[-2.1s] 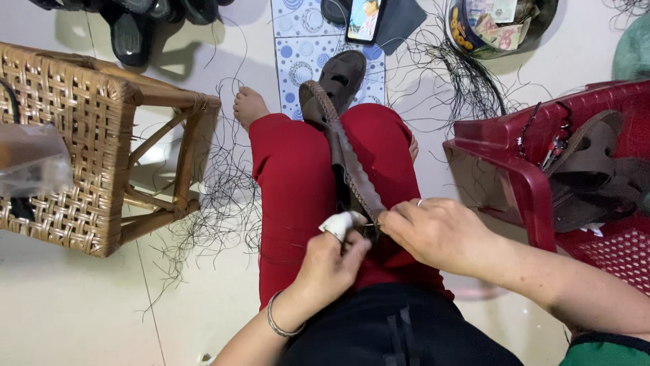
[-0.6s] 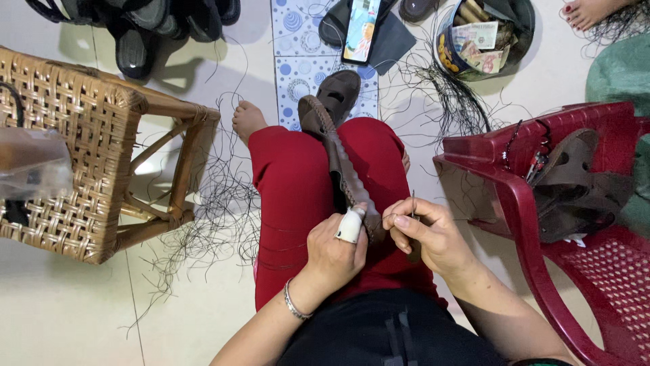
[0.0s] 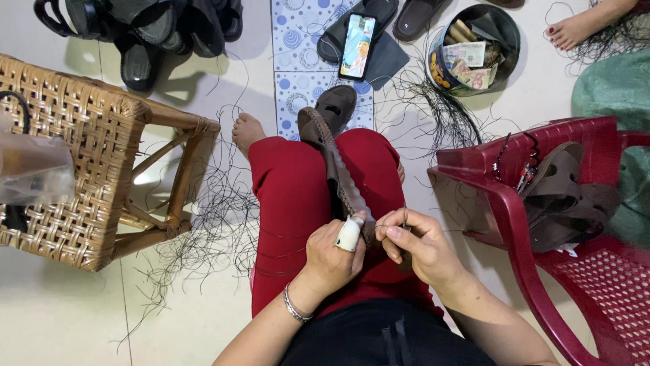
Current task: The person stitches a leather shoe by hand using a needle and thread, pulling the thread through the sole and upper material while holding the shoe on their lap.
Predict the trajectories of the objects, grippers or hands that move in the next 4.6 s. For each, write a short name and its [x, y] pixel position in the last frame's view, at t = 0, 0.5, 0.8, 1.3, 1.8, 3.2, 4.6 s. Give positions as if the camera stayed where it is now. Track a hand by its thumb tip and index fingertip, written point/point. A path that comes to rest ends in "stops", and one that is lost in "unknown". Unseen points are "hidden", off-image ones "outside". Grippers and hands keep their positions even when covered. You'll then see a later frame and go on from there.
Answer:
brown leather sandal: [336, 178] [341, 180] [341, 180] [342, 185] [339, 178] [339, 178] [355, 176]
stitching awl needle: [405, 228] [410, 265] [412, 263] [420, 289] [364, 270] [405, 231] [399, 229]
dark sewing thread: [378, 236] [382, 256] [379, 254] [383, 265] [345, 265] [302, 238] [292, 256]
left hand: [360, 231]/[359, 228] [362, 239]/[362, 223] [362, 239]/[361, 223] [356, 248]/[359, 231] [351, 270]/[348, 240] [256, 219]/[257, 205] [209, 263]/[196, 275]
right hand: [390, 229]/[384, 234] [390, 264]/[401, 277] [389, 267]/[398, 279] [393, 288]/[395, 295] [358, 266]/[359, 263] [390, 206]/[385, 234] [377, 220]/[381, 188]

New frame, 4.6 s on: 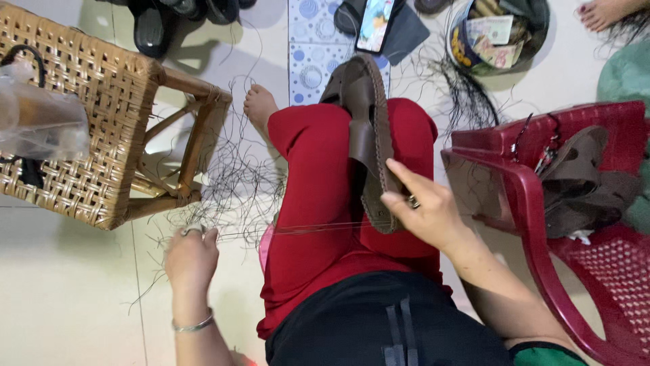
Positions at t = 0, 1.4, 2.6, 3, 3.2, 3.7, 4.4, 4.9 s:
stitching awl needle: [411, 200] [390, 216] [464, 212] [433, 207] [430, 227] [431, 230] [431, 234] [427, 213]
dark sewing thread: [300, 228] [293, 231] [409, 219] [400, 224] [396, 230] [360, 222] [303, 197] [327, 198]
left hand: [217, 228]/[205, 240] [389, 230]/[369, 181] [371, 218]/[371, 192] [372, 218]/[370, 185] [366, 211]/[369, 192] [351, 224]/[346, 196] [254, 185]/[290, 157] [254, 161]/[279, 162]
right hand: [390, 191]/[396, 157] [408, 219]/[400, 212] [470, 267]/[426, 213] [420, 207]/[417, 228] [413, 224]/[422, 248] [397, 216]/[395, 216] [404, 233]/[397, 223] [423, 176]/[415, 203]

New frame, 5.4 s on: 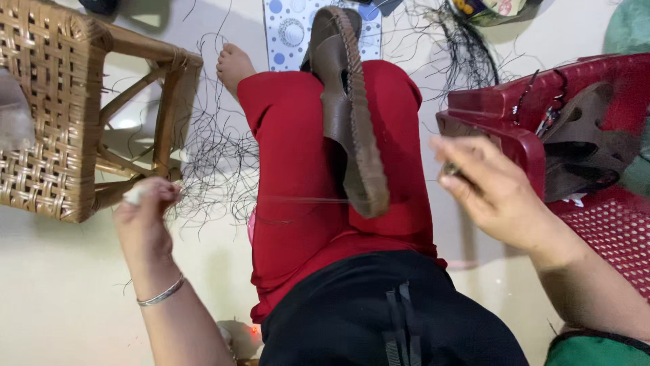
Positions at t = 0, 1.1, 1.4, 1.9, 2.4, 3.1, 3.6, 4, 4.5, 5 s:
stitching awl needle: [451, 170] [384, 192] [384, 194] [392, 193] [441, 194] hidden hidden [431, 201] [427, 215] [403, 193]
dark sewing thread: [300, 199] [276, 208] [274, 211] [295, 207] [396, 200] [356, 200] [357, 207] [301, 183] [278, 221] [299, 199]
left hand: [151, 188]/[158, 206] [387, 206]/[362, 157] [371, 209]/[366, 197] [370, 215]/[373, 190] [366, 196]/[368, 168] [339, 218]/[342, 198] [301, 221]/[329, 212] [160, 142]/[197, 144] [382, 217]/[372, 192] [215, 173]/[176, 165]
right hand: [444, 183]/[431, 146] [389, 198]/[393, 186] [392, 200]/[388, 185] [397, 203]/[387, 192] [419, 194]/[409, 194] [379, 196]/[389, 203] [469, 142]/[465, 124] [406, 192]/[394, 218] [393, 206]/[387, 205] [417, 204]/[389, 183]

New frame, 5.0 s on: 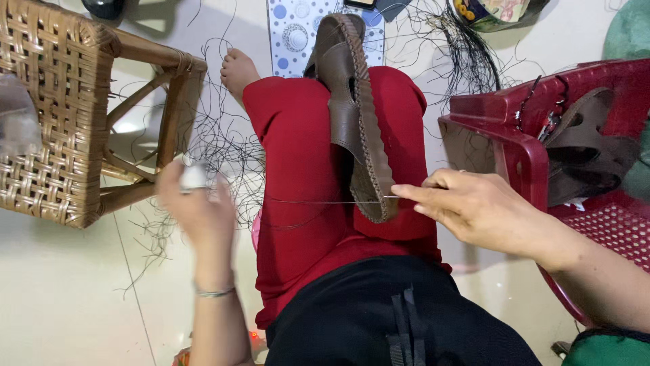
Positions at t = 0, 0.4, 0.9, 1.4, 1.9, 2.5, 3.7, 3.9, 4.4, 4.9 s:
brown leather sandal: [355, 120] [356, 114] [354, 106] [360, 116] [353, 118] stops
stitching awl needle: [411, 197] [430, 190] [387, 193] [383, 196] [390, 195] [443, 189] [599, 102] [622, 89] [441, 202] [437, 184]
dark sewing thread: [305, 201] [282, 204] [282, 204] [291, 215] [288, 213] [400, 196] [354, 203] [416, 179] [301, 191] [346, 188]
left hand: [222, 176]/[183, 167] [393, 217]/[363, 162] [393, 209]/[366, 160] [380, 239]/[375, 236] [368, 212]/[364, 186] [376, 202]/[360, 162] [329, 216]/[329, 200] [334, 244]/[305, 254] [163, 170]/[194, 152] [342, 178]/[333, 170]
right hand: [425, 208]/[397, 187] [437, 221]/[398, 189] [393, 200]/[397, 188] [393, 201]/[393, 192] [408, 198]/[393, 186] [427, 174]/[419, 192] [444, 147]/[442, 155] [602, 79]/[603, 74] [408, 201]/[403, 208] [418, 161]/[411, 193]

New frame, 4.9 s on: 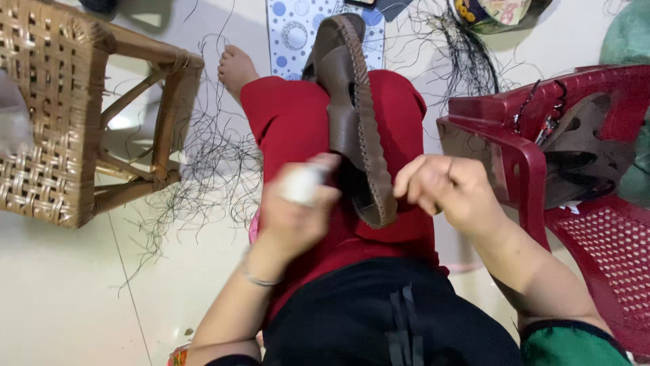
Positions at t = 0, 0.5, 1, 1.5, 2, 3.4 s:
stitching awl needle: [435, 193] [417, 189] [422, 191] [393, 192] [385, 197] [437, 211]
dark sewing thread: [343, 195] [301, 201] [277, 211] [277, 211] [276, 213] [398, 207]
left hand: [339, 185]/[331, 177] [188, 194]/[185, 213] [388, 220]/[355, 165] [388, 212]/[360, 164] [368, 215]/[359, 212] [361, 198]/[360, 169]
right hand: [416, 170]/[409, 201] [427, 206]/[400, 180] [424, 203]/[391, 190] [398, 201]/[396, 197] [390, 201]/[398, 191] [407, 218]/[404, 215]

